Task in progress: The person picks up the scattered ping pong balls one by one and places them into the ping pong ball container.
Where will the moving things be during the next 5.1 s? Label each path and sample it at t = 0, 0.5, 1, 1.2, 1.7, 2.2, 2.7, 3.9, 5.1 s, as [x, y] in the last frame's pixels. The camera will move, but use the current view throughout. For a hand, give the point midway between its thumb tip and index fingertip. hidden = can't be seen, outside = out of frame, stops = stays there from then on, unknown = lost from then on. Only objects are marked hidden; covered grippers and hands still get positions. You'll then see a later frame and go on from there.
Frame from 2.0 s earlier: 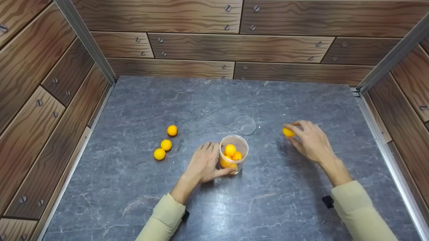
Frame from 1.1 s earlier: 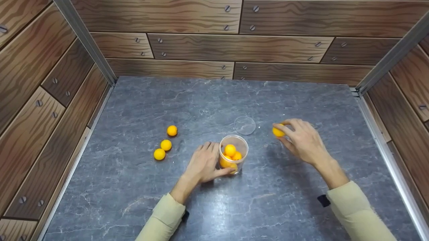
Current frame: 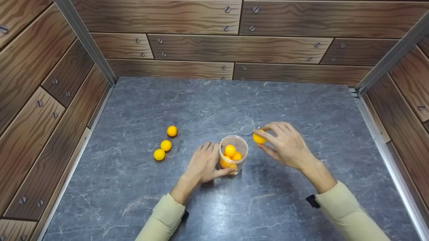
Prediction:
orange ping pong ball: [259, 137] [249, 141] [241, 144] [240, 144] [237, 159] stops
left hand: [233, 159] [233, 160] [233, 159] [233, 160] [233, 160] [233, 160] [233, 160] [233, 160] [211, 154]
right hand: [261, 142] [251, 145] [243, 147] [242, 148] [242, 149] [244, 148] [244, 149] [240, 154] [240, 154]

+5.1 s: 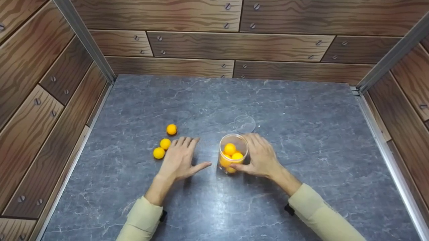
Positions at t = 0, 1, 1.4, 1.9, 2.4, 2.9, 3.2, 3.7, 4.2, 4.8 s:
orange ping pong ball: [159, 153] [159, 153] [159, 153] [159, 153] [160, 153] [161, 157] [161, 158] [162, 155] [168, 151] [181, 145]
left hand: [211, 153] [180, 148] [175, 152] [172, 154] [171, 155] [171, 159] [171, 159] [172, 157] [178, 153] [190, 147]

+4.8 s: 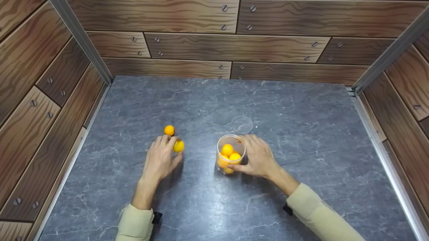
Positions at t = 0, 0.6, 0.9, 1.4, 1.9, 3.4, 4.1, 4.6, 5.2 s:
orange ping pong ball: [178, 146] [195, 146] [201, 143] [209, 140] [219, 140] [227, 158] stops
left hand: [188, 148] [204, 149] [210, 146] [218, 144] [228, 144] [233, 145] [212, 142] [192, 140] [175, 142]

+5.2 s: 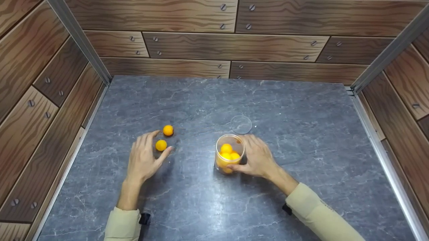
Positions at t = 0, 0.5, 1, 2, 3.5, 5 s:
orange ping pong ball: [161, 145] [161, 145] [161, 145] [161, 145] [166, 146] [188, 141]
left hand: [173, 142] [169, 144] [171, 145] [173, 147] [175, 148] [197, 144]

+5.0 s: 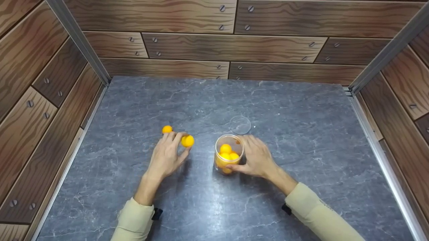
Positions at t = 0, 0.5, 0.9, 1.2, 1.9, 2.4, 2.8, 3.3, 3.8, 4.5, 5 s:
orange ping pong ball: [188, 141] [198, 140] [208, 138] [215, 138] [225, 141] [230, 143] [232, 145] [234, 148] stops
left hand: [196, 144] [206, 144] [215, 142] [223, 142] [233, 144] [237, 147] [239, 147] [238, 147] [234, 148] [217, 141] [205, 136]

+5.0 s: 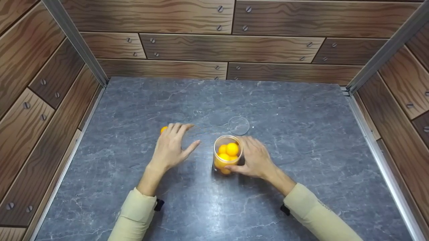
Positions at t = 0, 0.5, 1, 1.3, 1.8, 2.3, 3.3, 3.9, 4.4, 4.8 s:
orange ping pong ball: [164, 131] [164, 131] [164, 131] [164, 131] [164, 131] [164, 131] [168, 133] [172, 134] [178, 132] [186, 130]
left hand: [204, 136] [193, 132] [186, 130] [182, 130] [178, 131] [179, 132] [177, 135] [181, 136] [187, 135] [195, 134]

